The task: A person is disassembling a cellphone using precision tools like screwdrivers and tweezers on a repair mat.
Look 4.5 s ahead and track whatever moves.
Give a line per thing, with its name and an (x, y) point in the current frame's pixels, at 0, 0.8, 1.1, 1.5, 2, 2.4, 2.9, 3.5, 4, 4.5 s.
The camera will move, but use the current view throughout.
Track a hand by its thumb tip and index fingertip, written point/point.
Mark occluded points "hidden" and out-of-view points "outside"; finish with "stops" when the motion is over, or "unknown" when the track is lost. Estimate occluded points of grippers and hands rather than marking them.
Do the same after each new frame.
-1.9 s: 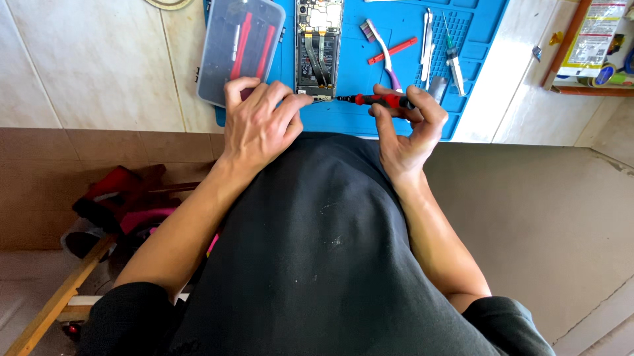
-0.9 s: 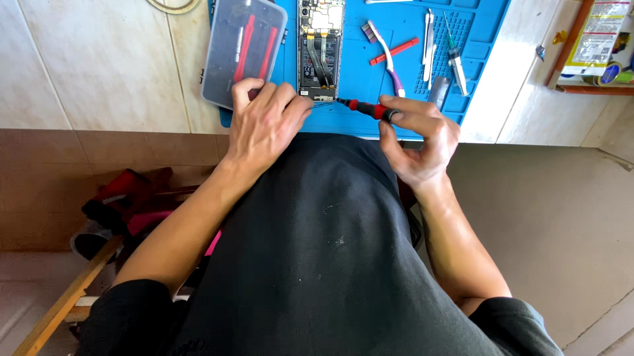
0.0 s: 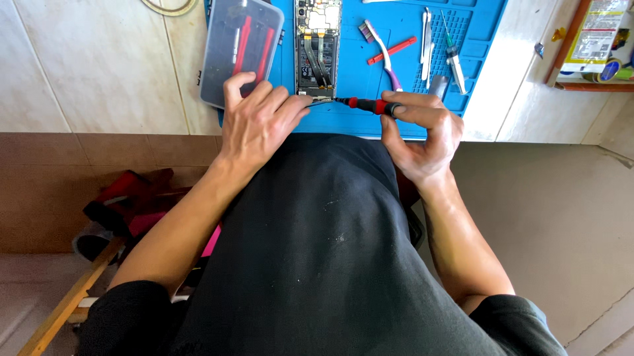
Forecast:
red and black precision screwdriver: (369, 105) (360, 119) (349, 122) (347, 124) (357, 124) (349, 127) (348, 119) (347, 135) (338, 130) (334, 125)
black tweezers: (313, 103) (315, 103) (315, 103) (315, 103) (312, 103) (310, 105) (307, 106) (303, 112) (300, 106) (297, 104)
left hand: (304, 102)/(301, 102) (307, 101)/(301, 107) (308, 100)/(302, 106) (308, 100)/(302, 104) (303, 103)/(302, 101) (301, 105)/(299, 105) (299, 108)/(296, 108) (300, 114)/(298, 112) (292, 107)/(293, 103) (288, 103)/(292, 99)
right hand: (380, 113)/(397, 113) (365, 130)/(377, 132) (350, 138)/(361, 140) (350, 139)/(360, 140) (353, 138)/(375, 141) (346, 139)/(367, 145) (346, 131)/(359, 132) (349, 147)/(357, 155) (337, 139)/(348, 148) (336, 131)/(346, 136)

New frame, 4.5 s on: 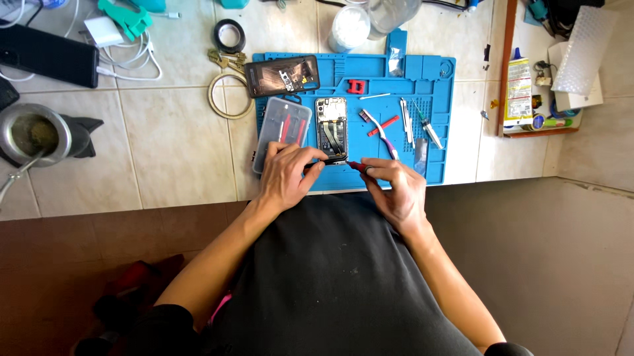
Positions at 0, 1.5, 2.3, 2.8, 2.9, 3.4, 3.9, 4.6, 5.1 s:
red and black precision screwdriver: (360, 168) (380, 173) (387, 169) (392, 170) (393, 172) (390, 170) (390, 170) (391, 167) (428, 160)
black tweezers: (328, 161) (324, 140) (319, 151) (319, 145) (319, 145) (325, 148) stops
opened cellphone with exposed circuits: (332, 130) (332, 130) (350, 135) (359, 132) stops
left hand: (322, 161)/(323, 158) (335, 134)/(350, 135) (330, 148)/(346, 149) (330, 144)/(344, 147) (330, 145)/(345, 148) (332, 148)/(344, 150) (335, 148)/(345, 151) stops
right hand: (361, 173)/(370, 173) (383, 180)/(388, 179) (390, 179)/(392, 175) (393, 178)/(403, 178) (394, 178)/(404, 179) (389, 176)/(400, 177) (388, 176)/(398, 174) (386, 174)/(400, 172) (434, 155)/(455, 155)

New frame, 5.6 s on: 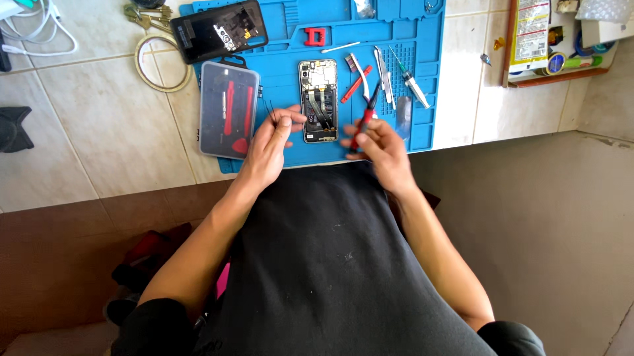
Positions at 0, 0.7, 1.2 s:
red and black precision screwdriver: (365, 121) (341, 111) (380, 107)
black tweezers: (273, 119) (269, 125) (297, 122)
white and purple toothbrush: (365, 88) (365, 88) (357, 100)
left hand: (287, 118)/(304, 121) (281, 121)/(299, 124) (305, 126)/(296, 135)
right hand: (363, 135)/(359, 122) (341, 133)/(341, 124) (372, 127)/(375, 118)

